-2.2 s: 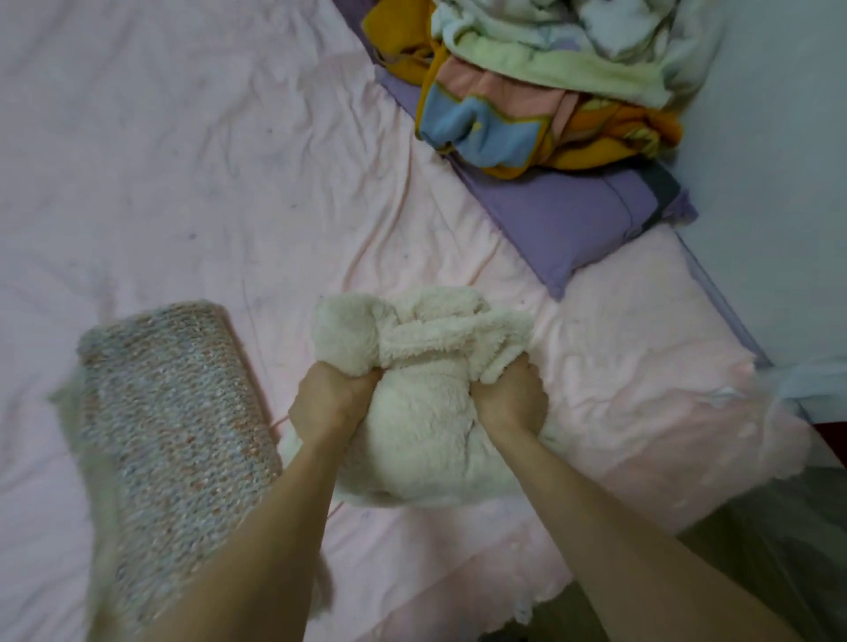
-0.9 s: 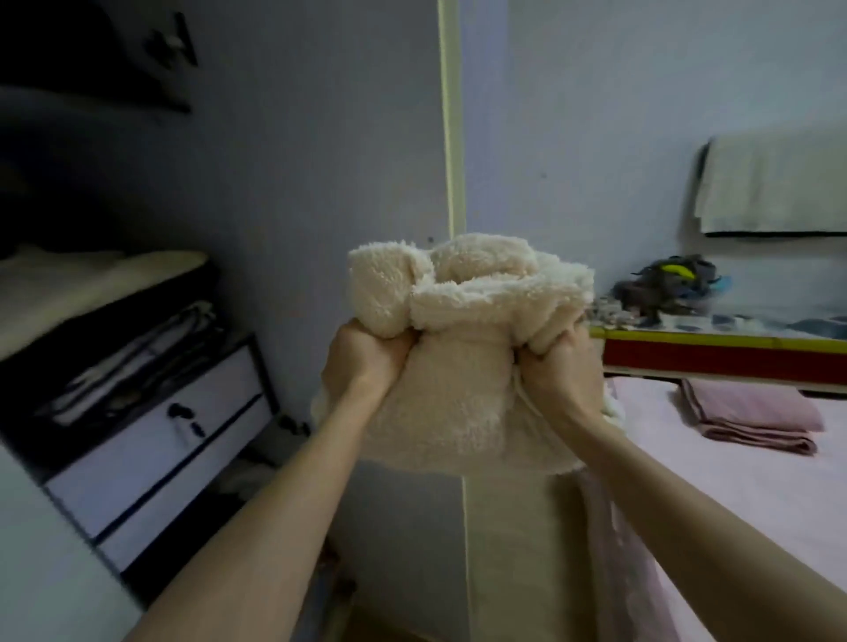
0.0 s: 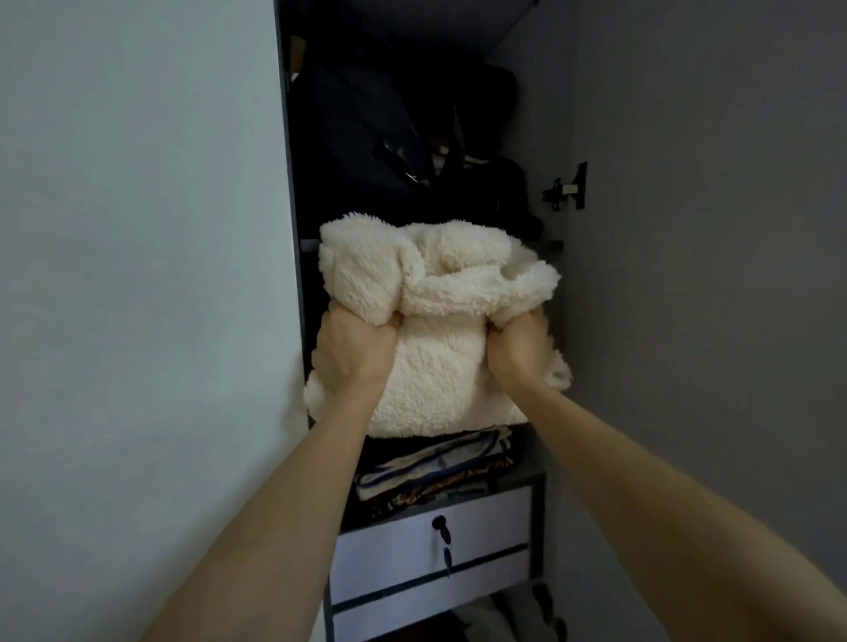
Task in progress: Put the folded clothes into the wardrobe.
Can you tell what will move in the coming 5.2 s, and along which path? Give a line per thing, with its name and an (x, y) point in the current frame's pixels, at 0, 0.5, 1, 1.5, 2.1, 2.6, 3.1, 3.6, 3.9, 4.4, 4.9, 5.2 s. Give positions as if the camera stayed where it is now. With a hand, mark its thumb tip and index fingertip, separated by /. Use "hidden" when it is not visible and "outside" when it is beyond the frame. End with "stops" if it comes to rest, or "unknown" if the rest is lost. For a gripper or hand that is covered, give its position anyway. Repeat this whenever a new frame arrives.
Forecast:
white fluffy fleece garment: (437, 331) (432, 331) (418, 348) (413, 339) (414, 343) (410, 335) (391, 349) hidden hidden hidden hidden hidden
left hand: (404, 303)/(360, 309) (393, 309)/(343, 312) (382, 309)/(314, 301) (399, 314)/(381, 312) (440, 380)/(419, 320) (417, 392)/(421, 324) (463, 444)/(461, 412) outside unknown
right hand: (497, 319)/(507, 302) (481, 302)/(485, 301) (472, 314)/(468, 329) (433, 293)/(433, 286) (445, 379)/(447, 307) (455, 362)/(461, 317) (492, 444)/(504, 421) unknown

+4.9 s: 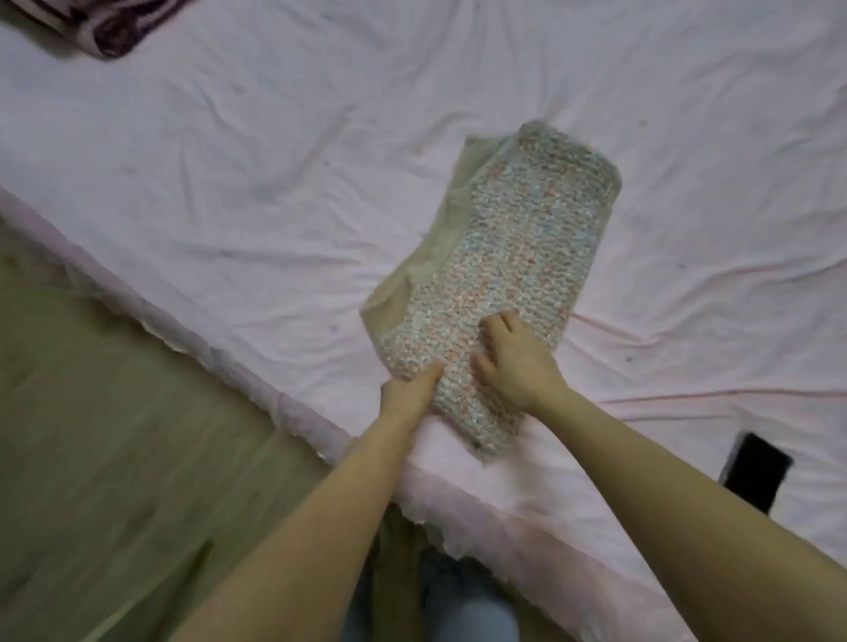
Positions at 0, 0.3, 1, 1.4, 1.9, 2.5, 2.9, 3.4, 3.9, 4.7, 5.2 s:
speckled knit sweater: (496, 278) (498, 268) (513, 252) (501, 285) (103, 124) outside hidden outside outside outside outside
left hand: (443, 360)/(419, 378) (471, 315)/(446, 322) (481, 261)/(432, 254) (470, 257)/(433, 251) outside outside outside outside outside outside outside
right hand: (475, 350)/(484, 330) (485, 306)/(490, 287) (533, 190)/(547, 179) (513, 242)/(529, 208) (144, 19)/outside outside outside outside outside outside outside

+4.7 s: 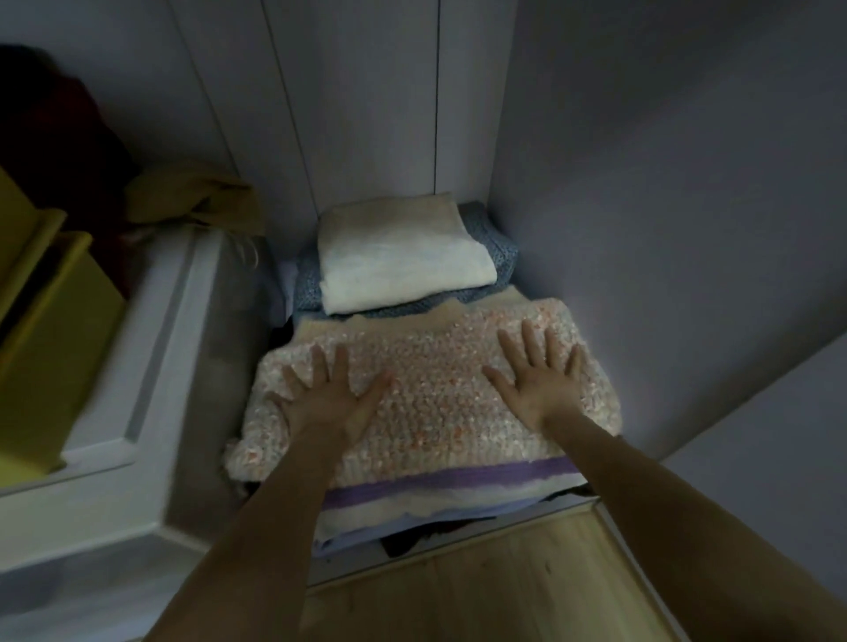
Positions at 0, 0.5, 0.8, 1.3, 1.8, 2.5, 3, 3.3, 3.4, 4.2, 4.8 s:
left hand: (386, 372)/(338, 344) (460, 366)/(431, 396) unknown
right hand: (487, 367)/(502, 330) (546, 368)/(550, 334) unknown

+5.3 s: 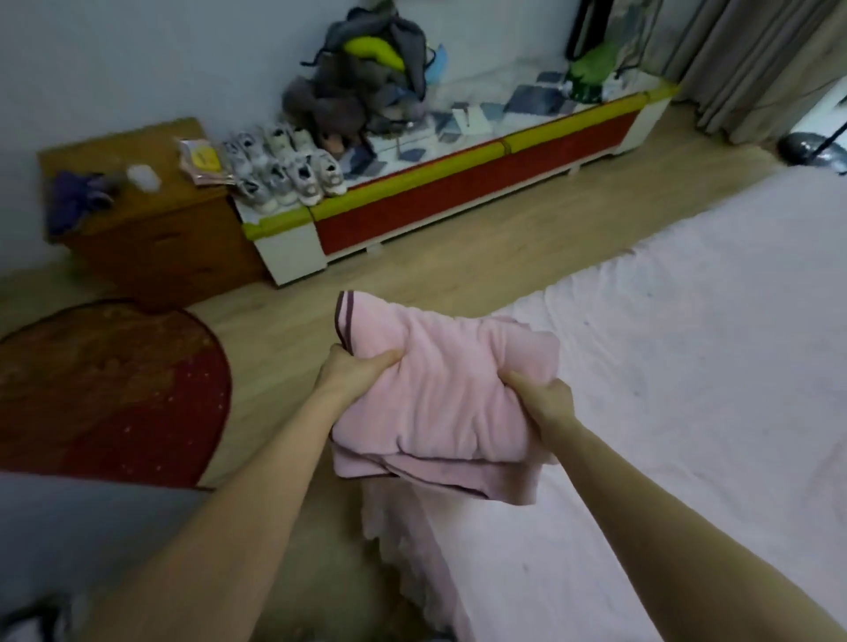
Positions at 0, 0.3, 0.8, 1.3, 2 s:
pink garment with dark trim: (446, 397) (298, 454) outside outside outside
right hand: (498, 369)/(523, 384) (302, 416)/(355, 411) outside outside outside

